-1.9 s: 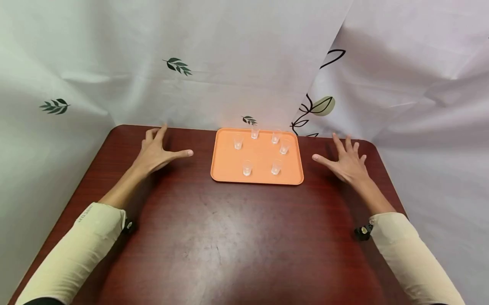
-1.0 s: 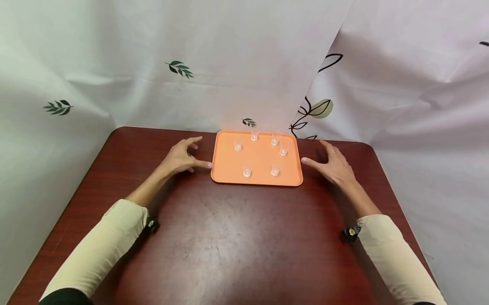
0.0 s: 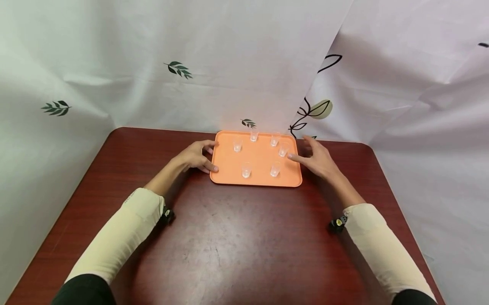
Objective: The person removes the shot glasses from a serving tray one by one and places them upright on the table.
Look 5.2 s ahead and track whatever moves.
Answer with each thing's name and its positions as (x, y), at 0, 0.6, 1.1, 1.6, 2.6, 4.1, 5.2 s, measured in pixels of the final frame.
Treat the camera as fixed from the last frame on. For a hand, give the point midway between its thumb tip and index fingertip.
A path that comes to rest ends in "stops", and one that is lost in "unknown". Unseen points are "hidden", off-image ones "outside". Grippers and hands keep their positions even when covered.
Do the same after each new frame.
clear shot glass: (283, 151) (283, 151) (284, 150) (285, 149) (303, 141) stops
right hand: (294, 144) (287, 143) (279, 146) (282, 146) (300, 135) (304, 139) (296, 147)

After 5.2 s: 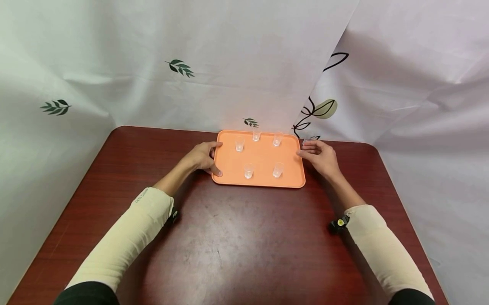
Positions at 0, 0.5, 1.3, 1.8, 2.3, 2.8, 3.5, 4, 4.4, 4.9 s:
clear shot glass: (277, 141) (277, 141) (277, 139) (277, 143) (279, 147) (286, 151) (301, 154) (313, 153) (319, 150) (321, 144)
right hand: (299, 147) (286, 143) (275, 136) (274, 138) (276, 141) (282, 147) (299, 149) (311, 148) (318, 144) (320, 139)

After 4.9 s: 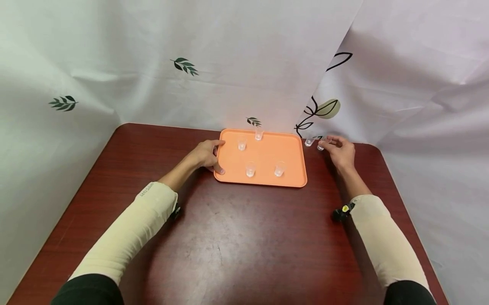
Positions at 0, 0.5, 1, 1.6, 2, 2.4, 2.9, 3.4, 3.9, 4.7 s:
right hand: (323, 139) (322, 137) (323, 138) (327, 142) (327, 147) (324, 153) (310, 156) (294, 165) (281, 167) (276, 165)

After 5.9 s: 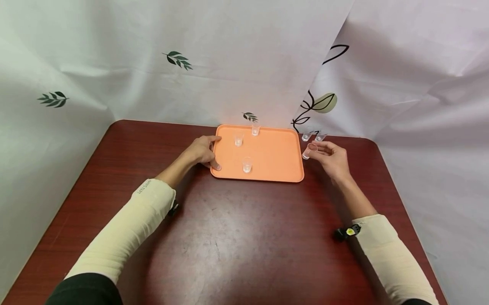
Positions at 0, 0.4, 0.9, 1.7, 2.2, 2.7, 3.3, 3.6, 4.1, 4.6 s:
clear shot glass: (309, 152) (317, 149) (326, 148) (334, 142) stops
right hand: (307, 146) (317, 144) (326, 142) (334, 135) (336, 133) (336, 134) (340, 141) (339, 145) (325, 149) (303, 152)

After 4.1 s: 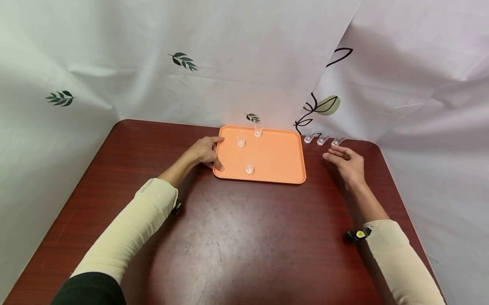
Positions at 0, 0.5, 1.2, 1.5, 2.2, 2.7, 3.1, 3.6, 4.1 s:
clear shot glass: (249, 167) (249, 167) (249, 167) (249, 167) (250, 167) (253, 166) (264, 164) (286, 160) (310, 152)
right hand: (327, 150) (306, 153) (276, 160) (263, 163) (246, 165) (247, 165) (259, 164) (282, 158) (307, 149)

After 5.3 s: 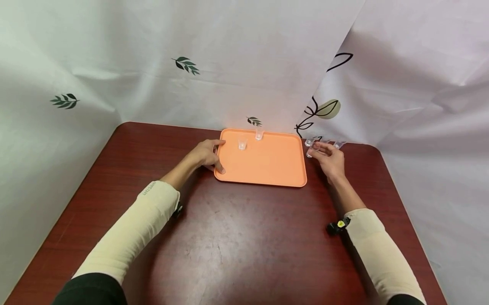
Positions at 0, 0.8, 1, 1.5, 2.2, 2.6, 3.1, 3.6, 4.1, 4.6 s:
right hand: (311, 146) (315, 151) (316, 154) (311, 160) (285, 155) (274, 149) (266, 138) (260, 132) (254, 129) (255, 129)

